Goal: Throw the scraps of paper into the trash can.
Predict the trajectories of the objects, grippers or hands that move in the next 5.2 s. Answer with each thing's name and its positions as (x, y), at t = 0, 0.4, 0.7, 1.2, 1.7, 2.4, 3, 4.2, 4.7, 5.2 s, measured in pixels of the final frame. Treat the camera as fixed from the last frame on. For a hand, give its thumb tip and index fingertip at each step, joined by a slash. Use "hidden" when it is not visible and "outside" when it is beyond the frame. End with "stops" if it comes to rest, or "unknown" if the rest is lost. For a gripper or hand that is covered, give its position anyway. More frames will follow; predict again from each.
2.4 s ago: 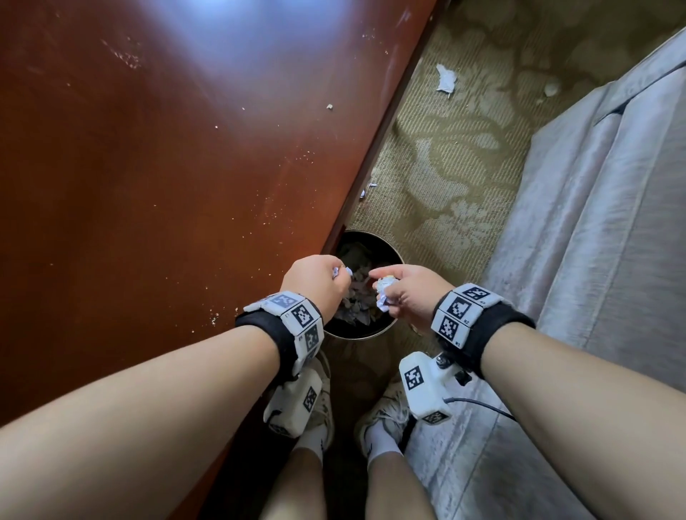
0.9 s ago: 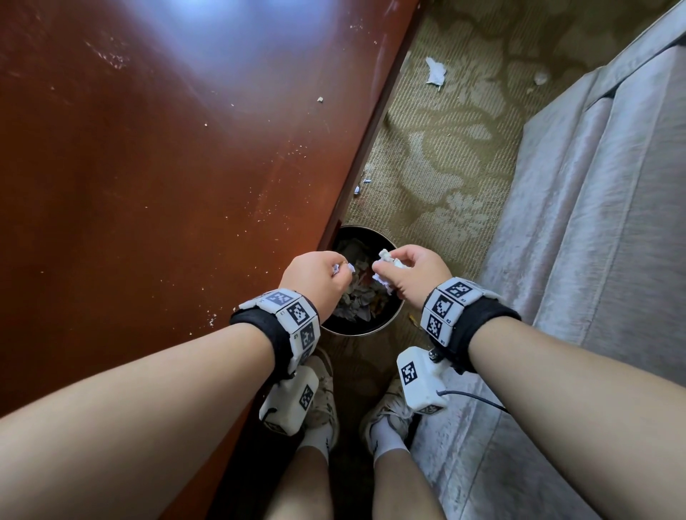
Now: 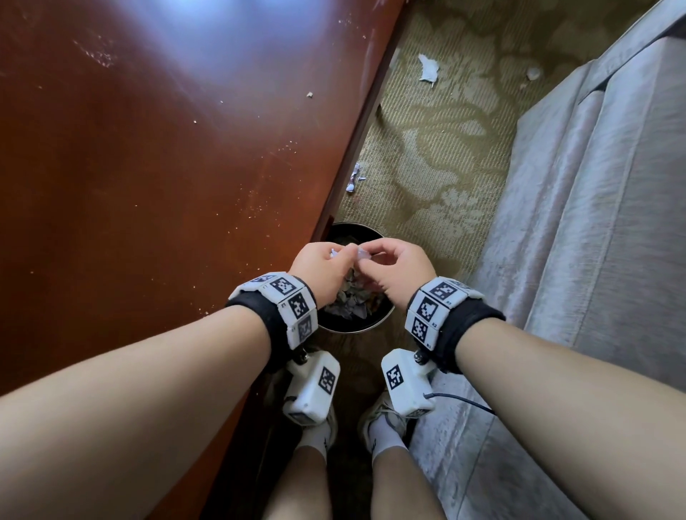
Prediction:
white and purple paper scraps: (336, 253) (350, 260) (338, 261) (334, 266) (337, 270) (360, 259) (360, 252) hidden hidden hidden
left hand: (354, 243)/(360, 265) (338, 227)/(351, 262) (333, 226)/(348, 263) (331, 257)/(349, 267) (329, 238)/(350, 262) (352, 230)/(356, 255) (354, 232)/(360, 254) (344, 267)/(360, 258) (348, 267)/(372, 261) (354, 265)/(364, 257)
right hand: (353, 257)/(353, 255) (360, 262)/(359, 257) (347, 257)/(354, 252) (354, 253)/(354, 259) (338, 268)/(339, 262) (345, 259)/(346, 247) (361, 250)/(360, 252) (377, 253)/(362, 253) (353, 270)/(354, 273) (376, 255)/(370, 270)

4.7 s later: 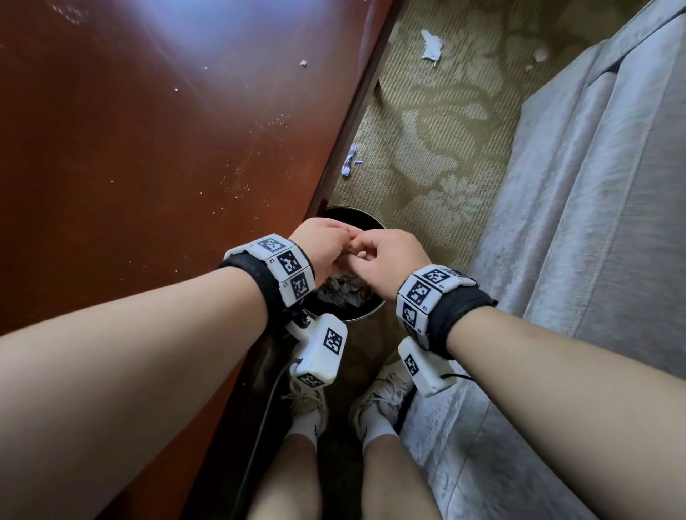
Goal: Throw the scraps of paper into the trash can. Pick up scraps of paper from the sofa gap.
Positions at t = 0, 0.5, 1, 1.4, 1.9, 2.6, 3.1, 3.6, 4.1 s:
small silver coin: hidden hidden hidden (277, 237) outside hidden hidden hidden hidden
left hand: (342, 253)/(368, 247) (348, 251)/(359, 243) (340, 233)/(337, 231) (276, 233)/(271, 240) outside outside outside outside outside
right hand: (346, 256)/(348, 259) (372, 241)/(365, 256) (345, 227)/(343, 244) (323, 236)/(288, 217) (36, 375)/(26, 372) outside outside outside outside

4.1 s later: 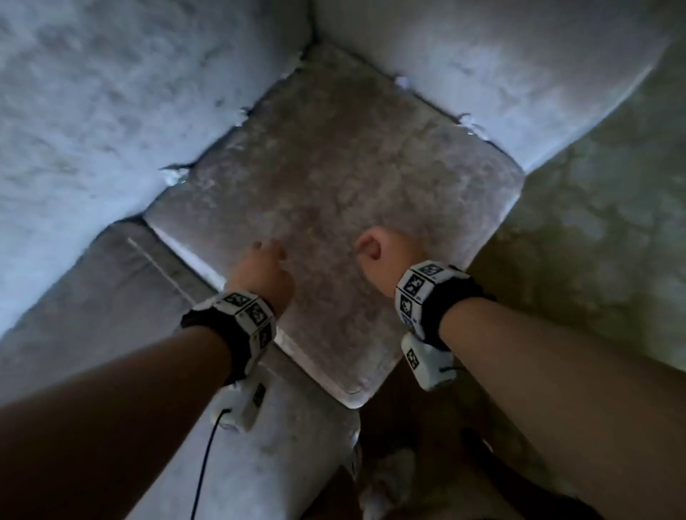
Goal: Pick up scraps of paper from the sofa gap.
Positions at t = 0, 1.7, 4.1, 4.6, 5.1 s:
crumpled white paper scraps: (174, 175) (154, 138) (330, 37) hidden hidden
crumpled white paper scraps: (472, 127) (472, 127) (472, 127) (472, 127) (455, 124)
left hand: (279, 271)/(284, 256) (187, 183)/(191, 189) (324, 68)/(317, 93) (431, 87)/(419, 106) (458, 97)/(447, 111)
right hand: (355, 251)/(362, 261) (249, 111)/(257, 105) (420, 86)/(419, 113) (502, 147)/(497, 154) (446, 121)/(464, 121)

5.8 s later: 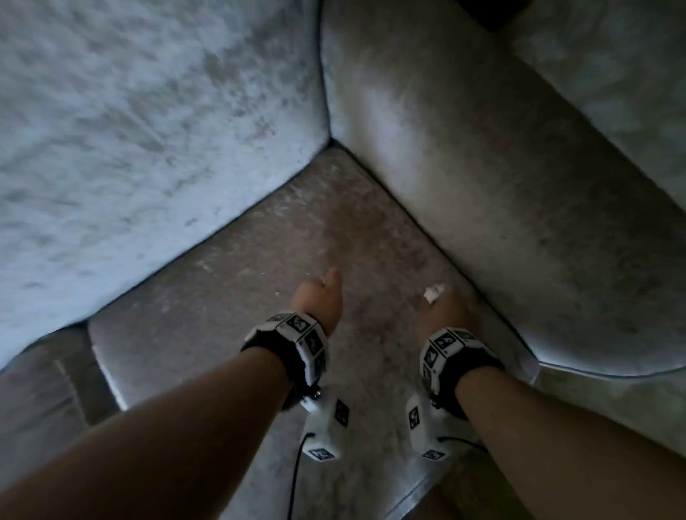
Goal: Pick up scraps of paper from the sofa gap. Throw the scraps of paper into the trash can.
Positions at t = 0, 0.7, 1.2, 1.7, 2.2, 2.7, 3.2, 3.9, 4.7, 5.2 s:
crumpled white paper scraps: (433, 293) hidden hidden hidden hidden hidden outside outside outside outside

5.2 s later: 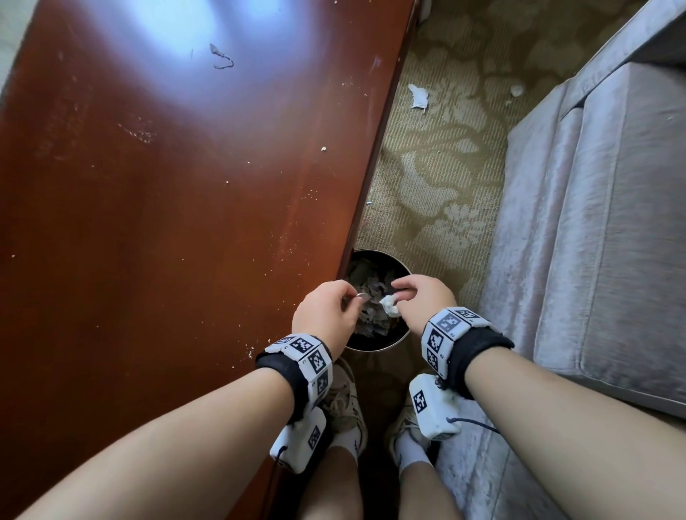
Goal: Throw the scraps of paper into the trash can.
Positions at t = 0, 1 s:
small dark coin: (360, 295) (274, 333)
left hand: (361, 291)/(357, 297) (258, 357)/(265, 330)
right hand: (405, 300)/(390, 285) (276, 327)/(282, 334)

